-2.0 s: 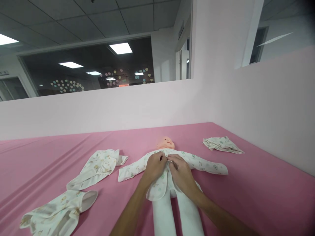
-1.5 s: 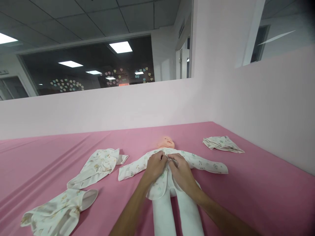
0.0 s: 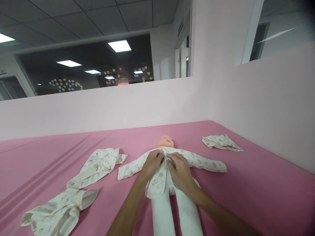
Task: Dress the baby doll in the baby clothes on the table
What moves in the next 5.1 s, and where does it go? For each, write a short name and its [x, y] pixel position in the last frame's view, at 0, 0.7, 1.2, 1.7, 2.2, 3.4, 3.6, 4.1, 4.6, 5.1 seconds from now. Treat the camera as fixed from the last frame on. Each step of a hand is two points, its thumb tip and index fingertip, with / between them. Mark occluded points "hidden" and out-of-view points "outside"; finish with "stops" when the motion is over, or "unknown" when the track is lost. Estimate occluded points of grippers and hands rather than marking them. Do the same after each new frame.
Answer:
left hand: [164, 153]/[162, 160] [158, 173]/[162, 178] [162, 168]/[164, 171] [165, 169]/[169, 174] [165, 172]/[170, 175] [158, 163]/[161, 166] [154, 155]/[156, 157] [157, 156]/[158, 156] [154, 158]/[155, 158] [153, 159]/[156, 159]
right hand: [171, 161]/[165, 156] [178, 169]/[178, 175] [178, 171]/[179, 176] [174, 170]/[171, 166] [173, 176]/[167, 168] [178, 182]/[174, 169] [181, 160]/[177, 155] [180, 157]/[176, 152] [182, 158]/[178, 154] [182, 158]/[178, 154]

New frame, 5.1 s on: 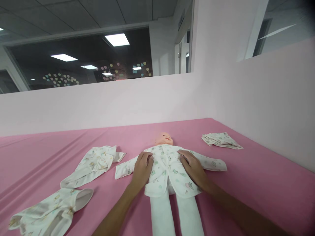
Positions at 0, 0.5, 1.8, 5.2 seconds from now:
baby doll: [169, 178] [169, 178] [169, 178] [166, 155]
white printed baby shirt: [167, 166] [167, 166] [167, 166] [166, 142]
left hand: [151, 157]/[154, 158] [125, 152]/[124, 148] [113, 162]/[112, 158] unknown
right hand: [182, 157]/[177, 153] [182, 157]/[177, 152] [215, 147]/[215, 143] [187, 141]/[186, 146]

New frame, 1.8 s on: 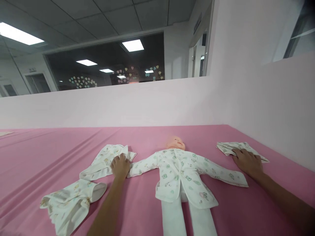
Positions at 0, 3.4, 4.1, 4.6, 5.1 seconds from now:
baby doll: [181, 184] [178, 158] [187, 162] stops
white printed baby shirt: [180, 171] [182, 145] [205, 147] [205, 147] hidden
white baby pants with green print: [240, 149] [240, 149] [259, 146] outside [273, 173]
right hand: [233, 156]/[233, 152] [201, 147]/[200, 152] [252, 129]/[250, 131] [272, 150]/[260, 158] [292, 106]/[263, 85]

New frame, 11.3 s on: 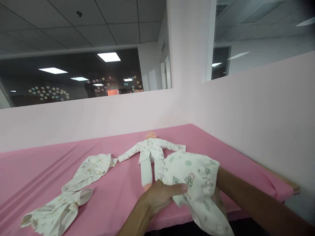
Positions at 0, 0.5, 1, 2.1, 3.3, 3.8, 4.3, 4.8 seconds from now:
white baby pants with green print: [191, 180] [188, 190] [171, 186] [172, 217] [166, 205] [167, 203] [167, 206] [165, 200]
left hand: [187, 188]/[189, 175] [191, 202]/[196, 200] [142, 167]/[142, 164] [151, 214]/[152, 213] [140, 199]/[146, 187] [142, 192]/[148, 180] [134, 198]/[146, 186] [134, 192]/[144, 182]

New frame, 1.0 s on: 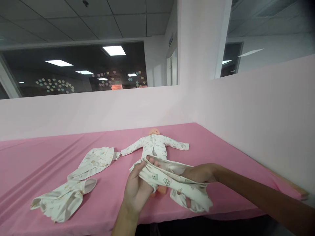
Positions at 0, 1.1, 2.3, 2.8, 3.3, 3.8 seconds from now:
white baby pants with green print: [175, 182] [173, 211] [168, 200] [169, 197] [170, 200] [168, 195]
left hand: [146, 161]/[146, 158] [152, 206]/[154, 205] [142, 191]/[148, 180] [145, 185]/[151, 174] [137, 190]/[149, 180] [137, 185]/[148, 176]
right hand: [177, 182]/[171, 183] [155, 184]/[147, 183] [155, 175]/[150, 178] [155, 176]/[151, 179] [156, 172]/[150, 177] [157, 175]/[150, 175]

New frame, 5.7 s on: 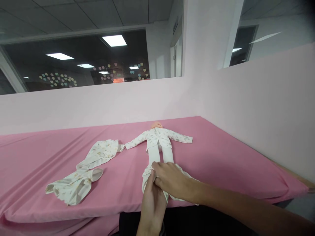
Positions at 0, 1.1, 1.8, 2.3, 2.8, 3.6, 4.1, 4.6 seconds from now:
white baby pants with green print: [172, 182] [172, 178] [169, 175] [175, 172] [181, 173] [181, 171] [180, 167] [181, 169]
left hand: [155, 171]/[159, 166] [151, 174]/[152, 169] [159, 182]/[153, 175] [153, 177]/[149, 173] [172, 157]/[168, 154] [176, 155]/[170, 157] [176, 150]/[166, 151] [172, 149]/[168, 150]
right hand: [161, 180]/[155, 179] [163, 166]/[158, 162] [187, 204]/[175, 168] [187, 171]/[185, 171] [198, 182]/[191, 173] [200, 162]/[197, 156] [172, 140]/[167, 143] [173, 150]/[175, 151]

